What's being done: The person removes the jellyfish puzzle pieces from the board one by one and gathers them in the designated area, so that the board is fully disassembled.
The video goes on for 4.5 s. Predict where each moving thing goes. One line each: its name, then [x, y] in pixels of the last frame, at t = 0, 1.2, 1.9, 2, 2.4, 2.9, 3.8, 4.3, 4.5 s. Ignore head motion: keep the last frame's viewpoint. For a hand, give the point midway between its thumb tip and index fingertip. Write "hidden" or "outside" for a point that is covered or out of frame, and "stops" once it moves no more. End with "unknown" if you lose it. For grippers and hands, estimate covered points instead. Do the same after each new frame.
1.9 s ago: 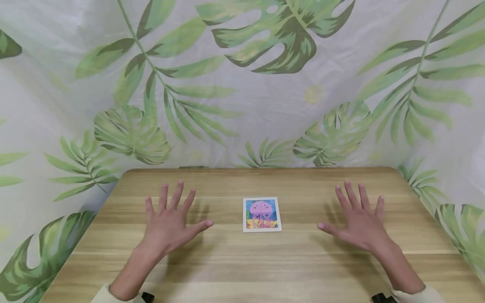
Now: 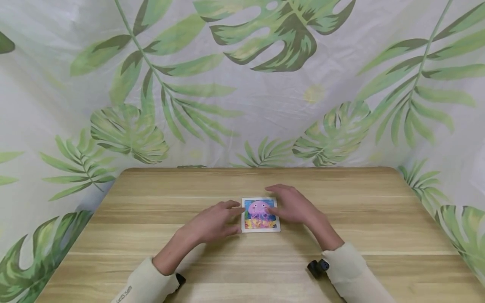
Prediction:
light blue and pink corner puzzle piece: [249, 205] [249, 205] [249, 204] [249, 205] [249, 204] [250, 203] [255, 204] [273, 204] [279, 204]
right hand: [258, 198] [240, 202] [241, 202] [241, 202] [241, 202] [243, 200] [248, 200] [265, 198] [271, 198]

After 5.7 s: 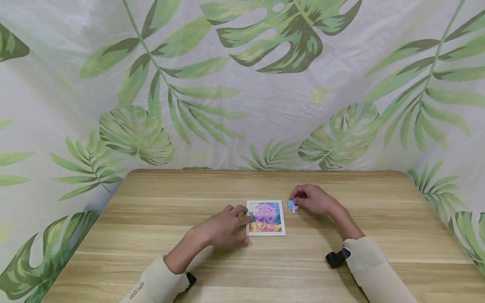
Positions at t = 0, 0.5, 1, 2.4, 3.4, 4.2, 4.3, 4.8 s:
right hand: [283, 199] [283, 199] [279, 197] [255, 208] [255, 206] [256, 202] stops

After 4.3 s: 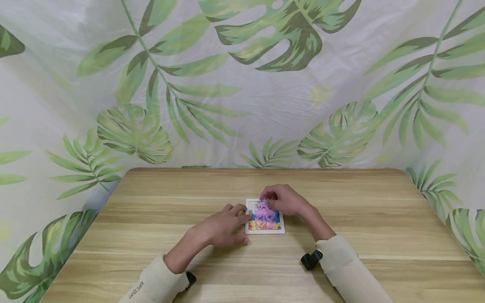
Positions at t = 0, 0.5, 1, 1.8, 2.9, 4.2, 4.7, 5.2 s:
pink jellyfish face puzzle piece: [261, 205] [266, 204] [280, 204] [300, 203] [309, 205] [306, 204] hidden hidden
right hand: [255, 201] [258, 199] [273, 199] [292, 199] [301, 201] [296, 201] [285, 201] [271, 203]

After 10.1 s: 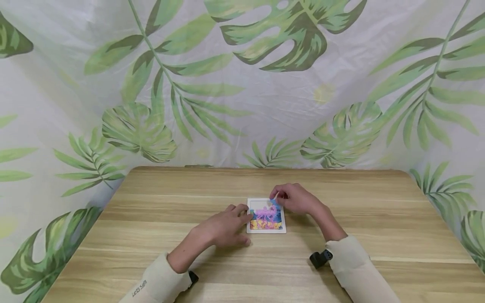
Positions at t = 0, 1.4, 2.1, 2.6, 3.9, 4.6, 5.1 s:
blue corner puzzle piece with pink tab: [275, 203] [309, 205] [328, 207] stops
right hand: [266, 199] [299, 198] [315, 202] [313, 203] [312, 200] [281, 199] [259, 205]

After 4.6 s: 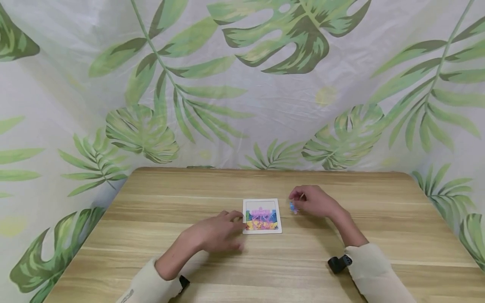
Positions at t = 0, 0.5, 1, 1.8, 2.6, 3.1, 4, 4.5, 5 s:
green and purple edge puzzle piece: [251, 215] [251, 215] [251, 215] [254, 214] [255, 214] [263, 214] [288, 217] [298, 218] [299, 219]
right hand: [283, 200] [260, 206] [246, 210] [245, 213] [245, 208] [257, 209] [277, 210] [288, 212] [289, 212]

